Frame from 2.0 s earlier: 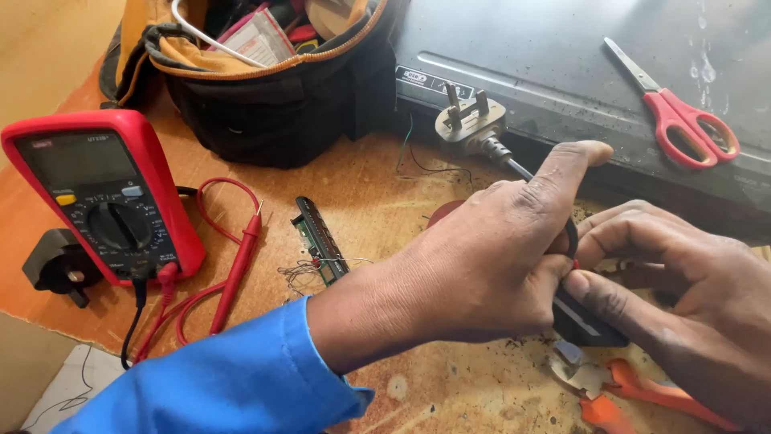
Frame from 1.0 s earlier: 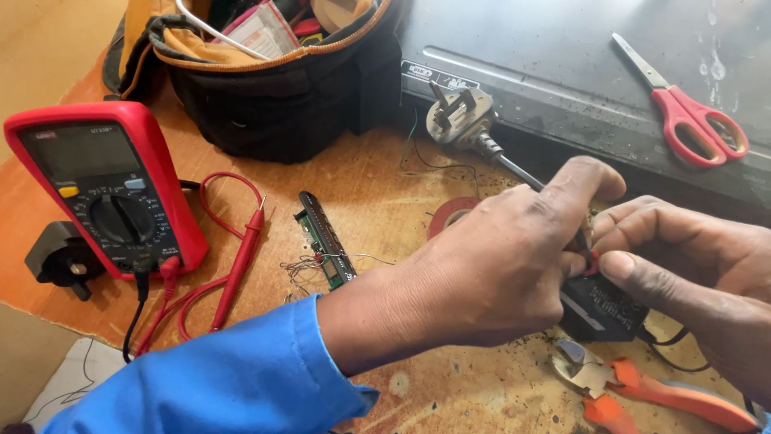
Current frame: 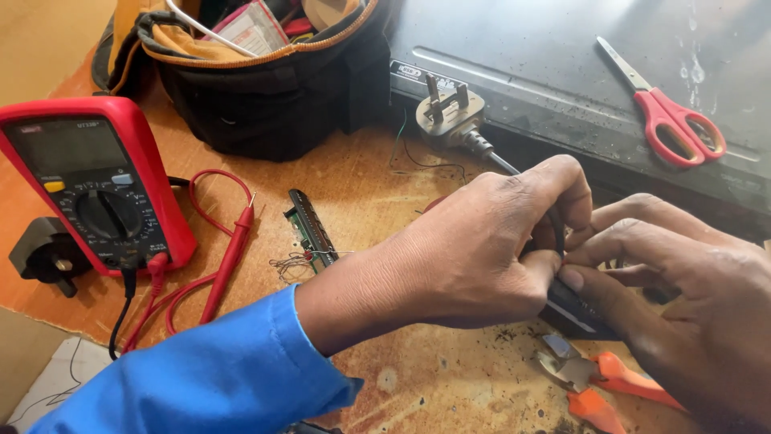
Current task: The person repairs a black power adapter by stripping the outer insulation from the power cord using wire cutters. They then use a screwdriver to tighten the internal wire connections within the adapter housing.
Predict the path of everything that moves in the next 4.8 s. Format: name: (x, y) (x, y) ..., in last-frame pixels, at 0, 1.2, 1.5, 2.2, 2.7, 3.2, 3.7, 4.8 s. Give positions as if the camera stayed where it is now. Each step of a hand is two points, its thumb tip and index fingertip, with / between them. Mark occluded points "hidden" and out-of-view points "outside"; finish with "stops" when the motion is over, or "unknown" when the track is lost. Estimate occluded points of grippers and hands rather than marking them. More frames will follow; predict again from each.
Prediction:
black power adapter: (578, 313) (565, 324) (577, 327) (606, 327) (609, 330) (600, 327) (584, 331) (605, 341)
three-pin plug with short black cord: (452, 116) (475, 166) (475, 172) (476, 184) (477, 186) (475, 181) (472, 182) (483, 181)
left hand: (538, 263)/(572, 235) (526, 278)/(563, 228) (544, 276)/(569, 262) (542, 303)/(580, 296) (564, 323)/(590, 321) (551, 282)/(593, 285) (552, 288)/(582, 271) (597, 298)/(589, 307)
right hand: (562, 273)/(564, 278) (570, 295)/(569, 305) (574, 298)/(560, 289) (591, 366)/(572, 292) (583, 358)/(577, 272) (583, 350)/(589, 309) (575, 306)/(564, 300) (619, 370)/(590, 320)

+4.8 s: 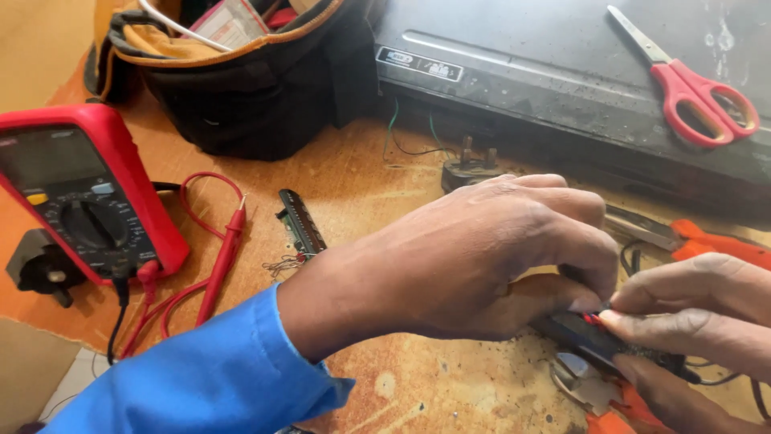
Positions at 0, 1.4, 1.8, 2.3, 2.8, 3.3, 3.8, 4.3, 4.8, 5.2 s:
black power adapter: (608, 344) (609, 349) (625, 345) (633, 351) (632, 353) (630, 353) (636, 347) (643, 339) (644, 348) (657, 365)
three-pin plug with short black cord: (472, 172) (452, 183) (459, 177) (464, 184) (462, 181) (465, 182) (467, 182) (468, 182) (474, 185) (480, 194)
left hand: (595, 300)/(586, 309) (597, 283)/(585, 312) (582, 344)/(592, 331) (604, 320)/(589, 338) (545, 314)/(586, 311) (599, 303)/(591, 312) (594, 321)/(581, 329) (590, 311)/(558, 327) (598, 312)/(613, 318) (601, 327)/(612, 332)
right hand: (627, 371)/(593, 318) (604, 385)/(592, 309) (597, 369)/(606, 325) (597, 378)/(597, 326) (611, 385)/(595, 325) (605, 374)/(608, 328) (610, 377)/(614, 345) (613, 380)/(625, 307) (630, 374)/(607, 301) (613, 292)/(583, 285)

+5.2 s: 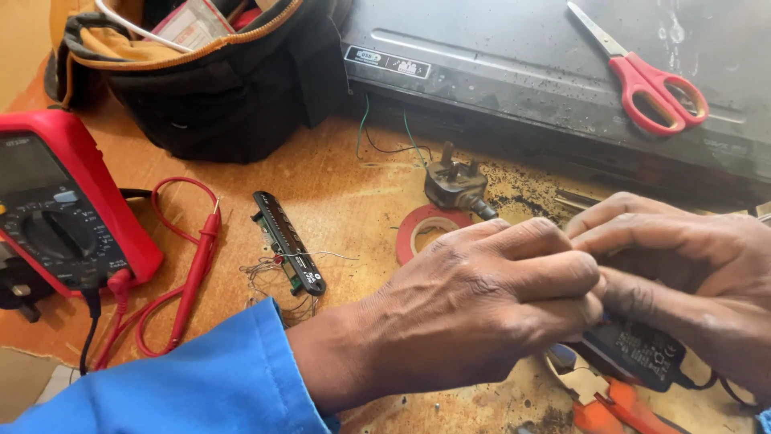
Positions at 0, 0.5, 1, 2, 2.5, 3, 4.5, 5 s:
black power adapter: (629, 342) (613, 330) (572, 319) (568, 301) hidden hidden hidden hidden
three-pin plug with short black cord: (455, 184) (459, 186) (445, 172) (421, 151) stops
black and tan tool bag: (207, 75) (207, 75) (207, 75) (207, 75) (207, 75) (228, 15) outside outside
left hand: (575, 309)/(585, 313) (578, 308)/(501, 295) (607, 380)/(485, 306) (521, 340)/(569, 263) (350, 60)/outside (384, 137)/(361, 93) (301, 164)/(309, 167) unknown
right hand: (587, 276)/(560, 271) (598, 307)/(572, 262) (571, 272)/(564, 253) unknown

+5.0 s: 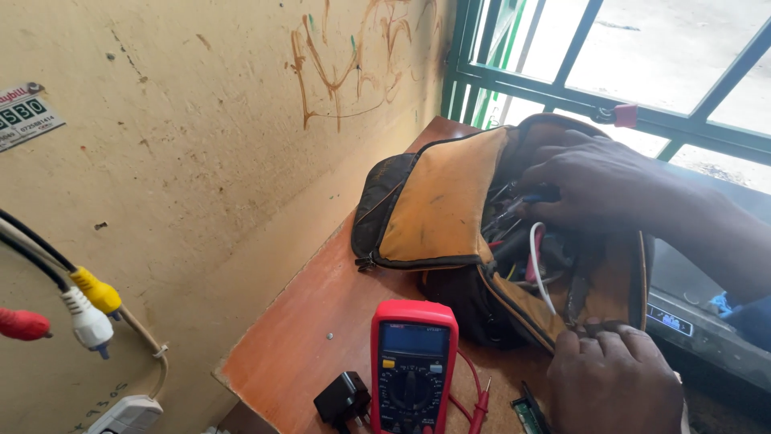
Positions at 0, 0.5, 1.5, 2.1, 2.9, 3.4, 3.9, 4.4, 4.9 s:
three-pin plug with short black cord: (652, 392) (652, 392) (652, 392) (652, 392) (652, 392) (652, 392) (652, 392) (667, 403) (679, 404)
black and tan tool bag: (521, 246) (518, 252) (602, 266) stops
clear-handled tester screwdriver: hidden (527, 180) outside outside outside outside outside outside outside
right hand: (585, 319)/(575, 362) (568, 178)/(552, 169) outside outside outside outside outside outside outside

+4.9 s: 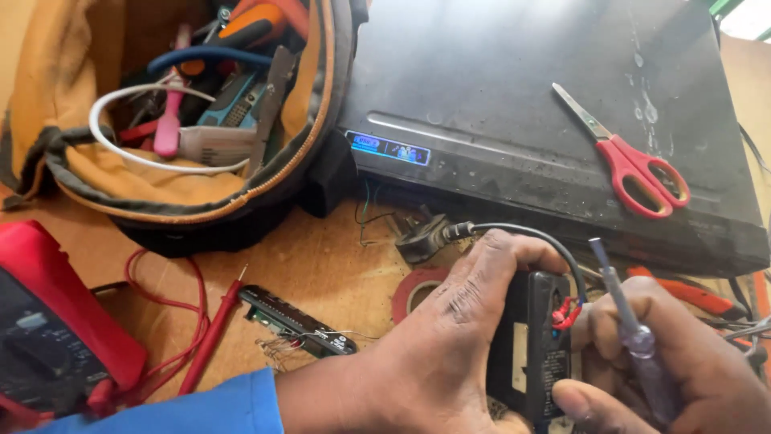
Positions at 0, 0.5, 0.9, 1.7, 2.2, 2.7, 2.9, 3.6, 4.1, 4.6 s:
black power adapter: (532, 347) (547, 347) (551, 344) (545, 348) (551, 352) (555, 359) (554, 354) (565, 363) (592, 387) (568, 378)
three-pin plug with short black cord: (424, 239) (420, 239) (423, 237) (421, 240) (426, 239) (424, 245) (424, 242) (446, 255) (441, 255) (481, 255)
clear-handled tester screwdriver: (634, 332) (629, 334) (580, 343) (576, 343) (571, 357) (576, 348) (579, 343) (633, 297) hidden hidden
left hand: (542, 416)/(554, 270) (568, 427)/(576, 285) (582, 426)/(579, 282) (573, 424)/(575, 291) (590, 429)/(588, 302) outside/(590, 293) outside/(584, 289) outside/(597, 295) outside/(636, 303) outside/(605, 305)
right hand: (560, 391)/(614, 362) (651, 354)/(588, 354) (642, 400)/(601, 335) (620, 407)/(587, 339) (621, 390)/(574, 340) unknown

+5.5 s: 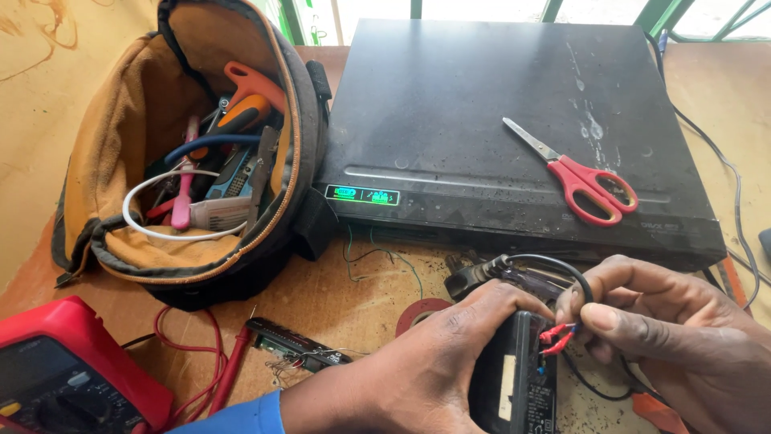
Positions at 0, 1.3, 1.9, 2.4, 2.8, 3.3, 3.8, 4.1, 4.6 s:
black power adapter: (516, 380) (571, 382) (552, 384) (533, 371) (547, 389) (544, 393) (555, 402) (561, 409) (570, 416)
orange-handled wire cutters: hidden (668, 403) (668, 403) (661, 395) (656, 390) (649, 382) (653, 397) (656, 396) (666, 416)
left hand: outside/(557, 322) outside/(591, 318) (565, 433)/(566, 310) (528, 416)/(554, 307) (547, 431)/(574, 329) outside/(576, 337) outside/(590, 343) outside/(596, 347) outside/(606, 350)
right hand: (591, 312)/(573, 312) outside outside unknown

